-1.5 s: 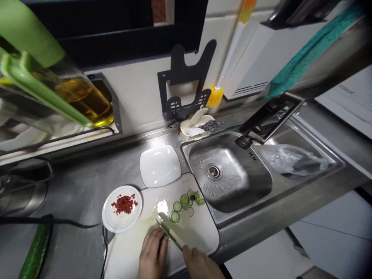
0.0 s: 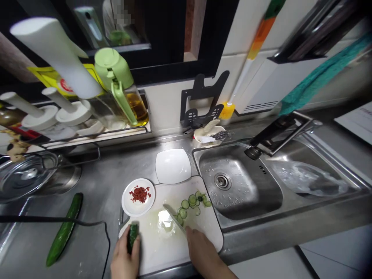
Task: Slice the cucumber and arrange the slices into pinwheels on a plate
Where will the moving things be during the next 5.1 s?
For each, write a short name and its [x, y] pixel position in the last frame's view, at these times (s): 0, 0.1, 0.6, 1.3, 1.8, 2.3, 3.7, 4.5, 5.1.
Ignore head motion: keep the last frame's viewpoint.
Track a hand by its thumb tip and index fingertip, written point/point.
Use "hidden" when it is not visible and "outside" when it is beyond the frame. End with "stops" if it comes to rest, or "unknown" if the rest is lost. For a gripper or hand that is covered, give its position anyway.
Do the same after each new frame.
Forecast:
kitchen knife: [176, 219] [178, 220] [186, 228] [196, 241] [200, 253] [199, 251] [189, 234] [183, 236] [181, 234]
partly cut cucumber: [133, 236] [126, 234] [128, 233] [124, 252] stops
cucumber slice: hidden hidden hidden hidden hidden [177, 220] [168, 221] stops
left hand: [136, 237]/[130, 225] [129, 234]/[122, 225] [137, 236]/[126, 224] [185, 218]/[183, 216] [176, 214]/[180, 206] [174, 218]/[177, 215] [165, 221]/[169, 210] [161, 222]/[166, 220] [161, 223]/[166, 219]
right hand: [198, 242]/[187, 230] [200, 241]/[188, 229] [210, 245]/[199, 237] [213, 256]/[202, 248] outside/[210, 270] outside/[209, 271] [209, 256]/[198, 245] [206, 264]/[191, 240] [200, 268]/[189, 240]

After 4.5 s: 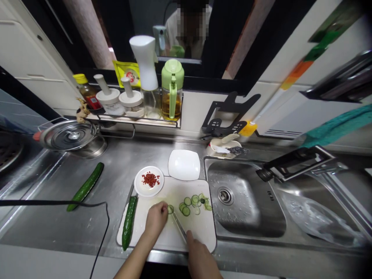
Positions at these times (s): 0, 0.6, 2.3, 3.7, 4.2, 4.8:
kitchen knife: [180, 227] [178, 226] [187, 234] stops
cucumber slice: [170, 209] [170, 210] [157, 206] stops
left hand: [164, 209]/[168, 209] [164, 210]/[168, 208] [178, 211]/[181, 209] [186, 212]/[188, 217] [188, 212]/[190, 216] [175, 206]/[176, 208]
right hand: [197, 257]/[187, 233] [190, 260]/[184, 234] [203, 273]/[192, 248] [201, 274]/[192, 250] [204, 277]/[193, 248] [204, 277]/[194, 247]

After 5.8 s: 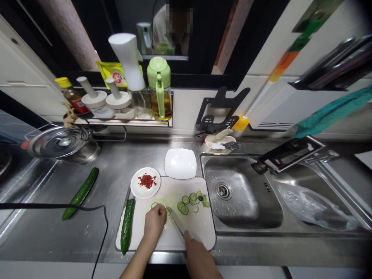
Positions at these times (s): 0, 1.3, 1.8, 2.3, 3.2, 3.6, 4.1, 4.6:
kitchen knife: [178, 224] hidden [184, 234] [186, 236] [184, 233] [181, 225] stops
cucumber slice: [169, 211] [156, 206] stops
cucumber slice: [184, 209] [184, 209] [184, 209] [185, 211] [170, 211] stops
left hand: [162, 210]/[165, 213] [151, 206]/[153, 207] [175, 210]/[176, 207] [181, 210]/[184, 210] [165, 211]/[168, 214] stops

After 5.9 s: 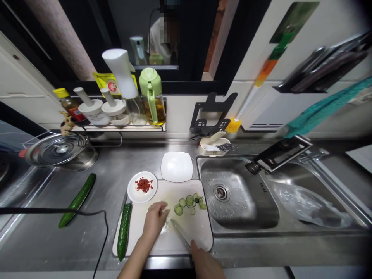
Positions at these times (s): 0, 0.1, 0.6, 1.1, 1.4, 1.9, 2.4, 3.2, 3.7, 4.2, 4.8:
cucumber slice: [178, 210] [178, 210] [179, 211] [174, 210] [167, 214] [167, 214] [167, 214] [167, 214] [152, 209] stops
left hand: [165, 210]/[166, 207] [171, 212]/[173, 209] [174, 212]/[177, 209] [169, 209]/[172, 211] [162, 213]/[164, 216] [161, 212]/[164, 217] [161, 212]/[164, 216] [161, 212]/[164, 216] [147, 209]/[150, 209] [159, 209]/[160, 204] [174, 210]/[178, 208]
right hand: [201, 269]/[189, 245] [200, 269]/[189, 245] [199, 268]/[190, 246] [202, 268]/[190, 245] [208, 266]/[192, 243] [197, 254]/[185, 235] [196, 250]/[184, 234] [202, 264]/[189, 242] [204, 269]/[190, 243] unknown

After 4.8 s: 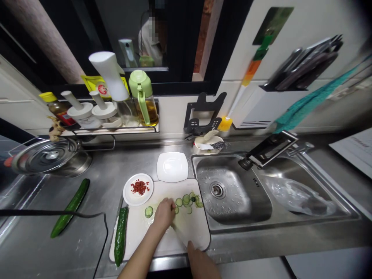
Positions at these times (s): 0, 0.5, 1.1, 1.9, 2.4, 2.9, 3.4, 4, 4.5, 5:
kitchen knife: [180, 235] [179, 234] [175, 228] [174, 226] [173, 223] [177, 229] [177, 228] [180, 230] stops
cucumber slice: [176, 210] [169, 210] [164, 212] [164, 212] [164, 211] [155, 209] [149, 210] stops
left hand: [171, 210]/[175, 208] [164, 210]/[166, 213] [159, 211]/[162, 215] [158, 211]/[162, 214] [159, 210]/[162, 213] [151, 210]/[153, 211] [143, 211]/[145, 209] [175, 203]/[176, 201] [174, 203]/[177, 199] [169, 204]/[171, 206]
right hand: [195, 267]/[187, 246] [198, 270]/[187, 245] [195, 253]/[184, 233] [190, 249]/[182, 233] [189, 249]/[181, 230] [199, 257]/[187, 236] [199, 256]/[187, 237] [198, 259]/[187, 241] [199, 258]/[187, 239] [199, 256]/[188, 238]

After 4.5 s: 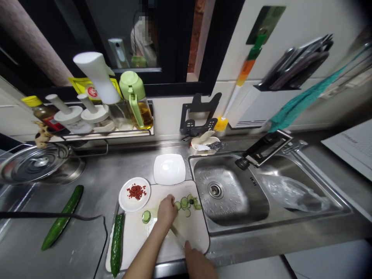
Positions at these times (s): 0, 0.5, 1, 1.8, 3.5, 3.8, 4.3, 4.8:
kitchen knife: [178, 236] [177, 235] [178, 235] [173, 230] [177, 236] stops
cucumber slice: [177, 205] [172, 207] [163, 217] [163, 217] hidden [146, 216] stops
cucumber slice: [184, 202] [184, 202] [184, 202] [184, 202] [184, 202] [184, 202] [185, 202] [166, 212]
left hand: [172, 207]/[175, 202] [166, 208]/[169, 210] [157, 218]/[160, 219] [157, 217]/[159, 221] [153, 211]/[153, 209] [181, 203]/[181, 197] [182, 203]/[184, 202] [162, 212]/[164, 213]
right hand: [198, 264]/[186, 243] [198, 261]/[186, 242] [202, 265]/[187, 242] [190, 261]/[181, 239] [197, 273]/[186, 247] [199, 266]/[187, 247] [198, 262]/[188, 249] [201, 268]/[188, 247]

